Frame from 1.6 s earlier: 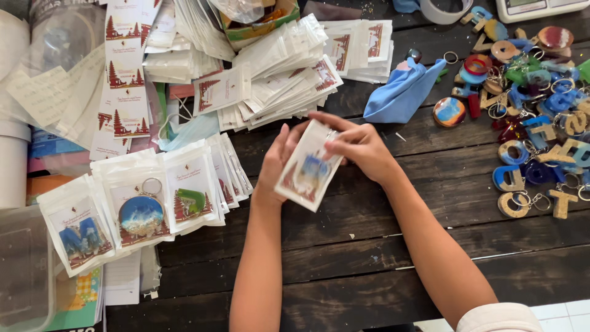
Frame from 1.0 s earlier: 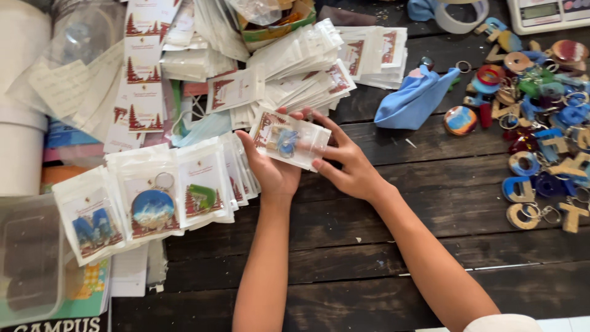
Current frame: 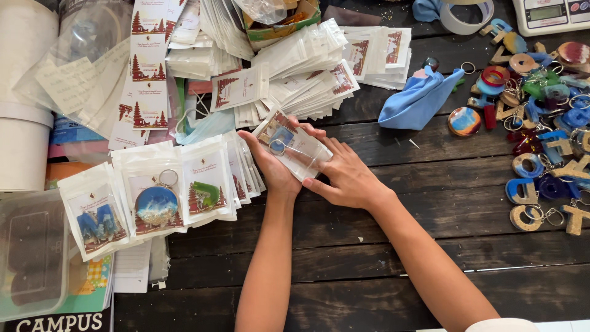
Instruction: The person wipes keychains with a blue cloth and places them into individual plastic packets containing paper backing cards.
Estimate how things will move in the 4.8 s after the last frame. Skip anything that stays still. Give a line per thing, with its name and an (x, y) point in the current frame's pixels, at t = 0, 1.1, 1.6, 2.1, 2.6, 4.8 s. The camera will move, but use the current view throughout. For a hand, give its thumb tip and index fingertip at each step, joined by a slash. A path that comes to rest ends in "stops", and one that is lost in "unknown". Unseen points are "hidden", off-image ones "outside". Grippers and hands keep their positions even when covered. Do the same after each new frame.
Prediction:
plastic packet with blue letter keychain: (290, 146) (319, 125) (340, 153) (333, 158) (324, 150) (205, 184)
left hand: (239, 137)/(296, 124) (296, 128)/(293, 111) (341, 136)/(341, 134) (327, 131)/(333, 136) (300, 127)/(316, 130) (254, 164)/(253, 164)
right hand: (296, 185)/(304, 169) (344, 125)/(344, 124) (343, 127)/(349, 114) (337, 131)/(339, 138) (347, 124)/(347, 147) (242, 156)/(244, 162)

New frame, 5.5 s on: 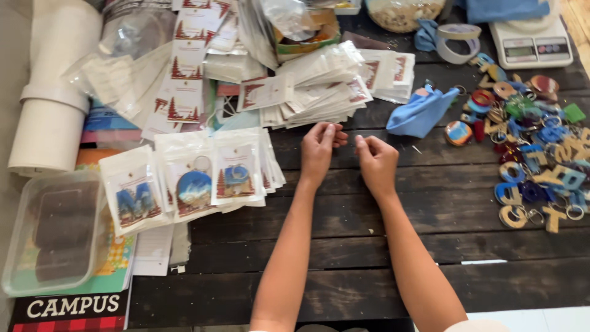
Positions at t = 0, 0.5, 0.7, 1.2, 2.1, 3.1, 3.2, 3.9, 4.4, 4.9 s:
blue wiping cloth: (419, 113) (419, 113) (419, 113) (419, 113) (419, 113) (419, 113) (419, 113) (418, 113) (381, 149) (373, 158)
blue and tan C-shaped keychain: (513, 216) (513, 216) (513, 216) (516, 214) (528, 224) (360, 215) (357, 215) (372, 180) (367, 162) (362, 156)
dark blue round letter keychain: (532, 192) (532, 192) (532, 192) (532, 192) (512, 223) (516, 225) stops
left hand: (332, 125)/(341, 127) (333, 143)/(341, 145) (332, 157)/(340, 157) (344, 210)/(351, 211) (347, 217)/(354, 219) (350, 213)/(353, 208) (346, 212)/(351, 206) (366, 176)/(367, 169) (361, 156)/(363, 147) (359, 156)/(358, 146)
right hand: (359, 137)/(357, 152) (365, 149)/(360, 158) (393, 164)/(391, 161) (494, 212)/(539, 206) (541, 227)/(525, 224) (360, 221)/(361, 219) (357, 225)/(357, 225) (404, 144)/(408, 110) (388, 147)/(388, 146) (374, 159)/(376, 154)

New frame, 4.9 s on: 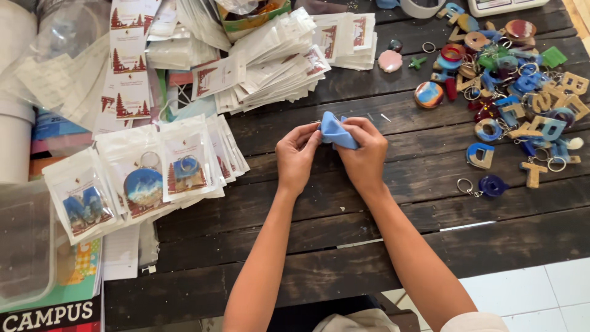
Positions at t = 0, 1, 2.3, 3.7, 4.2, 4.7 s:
blue wiping cloth: (337, 132) (324, 135) (331, 127) (324, 144) (323, 145) (327, 142)
blue and tan C-shaped keychain: (324, 131) hidden (299, 119) (317, 130) stops
left hand: (321, 131)/(320, 121) (309, 132)/(311, 120) (290, 122)/(288, 114) (314, 133)/(310, 122) (311, 131)/(307, 121) (312, 130)/(309, 115)
right hand: (335, 133)/(335, 127) (324, 143)/(314, 124) (332, 140)/(324, 122) (325, 128)/(325, 128) (321, 137)/(325, 131) (328, 125)/(328, 129)

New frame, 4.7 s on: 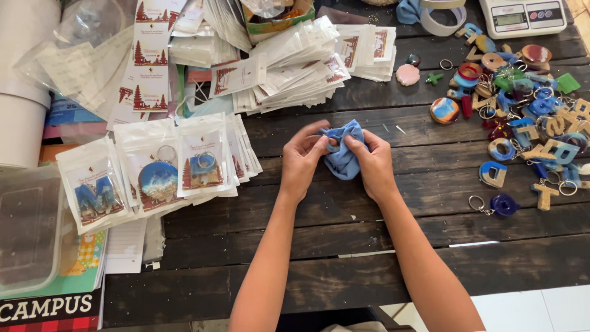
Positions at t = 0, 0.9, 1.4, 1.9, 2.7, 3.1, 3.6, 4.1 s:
blue wiping cloth: (344, 150) hidden hidden (410, 302) (344, 166) (341, 173) stops
blue and tan C-shaped keychain: (332, 142) (326, 129) (329, 131) (327, 130) (330, 130) stops
right hand: (344, 134)/(344, 138) (319, 215)/(324, 192) unknown

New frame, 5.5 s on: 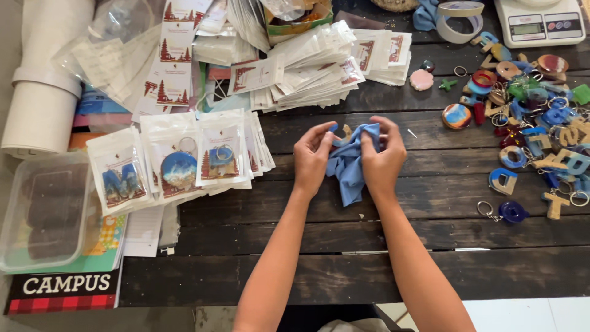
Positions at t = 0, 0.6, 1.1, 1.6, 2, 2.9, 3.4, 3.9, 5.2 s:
blue wiping cloth: (350, 164) (351, 184) (367, 167) (449, 145) (452, 150) (467, 144) stops
blue and tan C-shaped keychain: (341, 136) (351, 144) (389, 129) (498, 126) (509, 138) (358, 136) hidden hidden (356, 136)
plastic packet with printed backing card: (256, 75) (256, 75) (256, 75) (250, 85) (216, 53) (336, 159) (342, 149) (341, 152) (333, 151)
left hand: (331, 134)/(335, 124) (343, 140)/(344, 128) (311, 127)/(320, 119) (281, 85)/(272, 86) (255, 57)/(256, 60) (328, 124)/(341, 114) (323, 126)/(346, 114) (326, 138)/(343, 121) (320, 142)/(348, 114)
right hand: (368, 133)/(375, 121) (342, 151)/(347, 127) (375, 132)/(389, 116) (481, 120)/(506, 112) (496, 126)/(518, 125) (341, 146)/(348, 155) (342, 132)/(348, 148) (338, 136)/(343, 149) (360, 130)/(348, 141)

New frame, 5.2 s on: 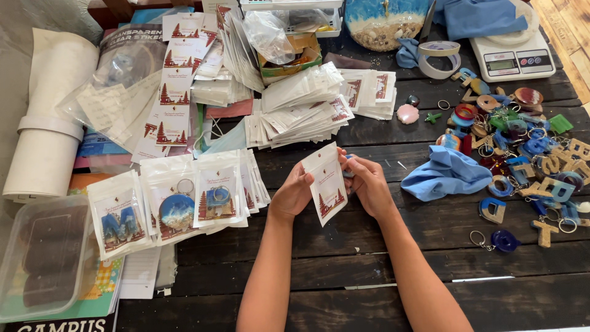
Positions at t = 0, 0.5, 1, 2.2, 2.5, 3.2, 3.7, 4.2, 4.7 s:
blue and tan C-shaped keychain: (348, 166) (371, 156) (363, 152) (369, 158) (372, 159) (363, 144) (364, 150) (363, 156) (360, 153)
plastic packet with printed backing card: (326, 184) (326, 183) (328, 183) (329, 187) (328, 191) (330, 197) stops
left hand: (313, 176)/(340, 147) (314, 169)/(334, 147) (319, 168)/(340, 149) (317, 177)/(344, 156) (318, 179)/(347, 160) (321, 185)/(351, 168) stops
right hand: (352, 160)/(341, 171) (372, 150)/(371, 137) (367, 145)/(366, 138) (366, 161)/(362, 152) (370, 159)/(363, 153) (358, 145)/(357, 128) (356, 150)/(349, 134) (367, 152)/(359, 141) (362, 146)/(356, 137)

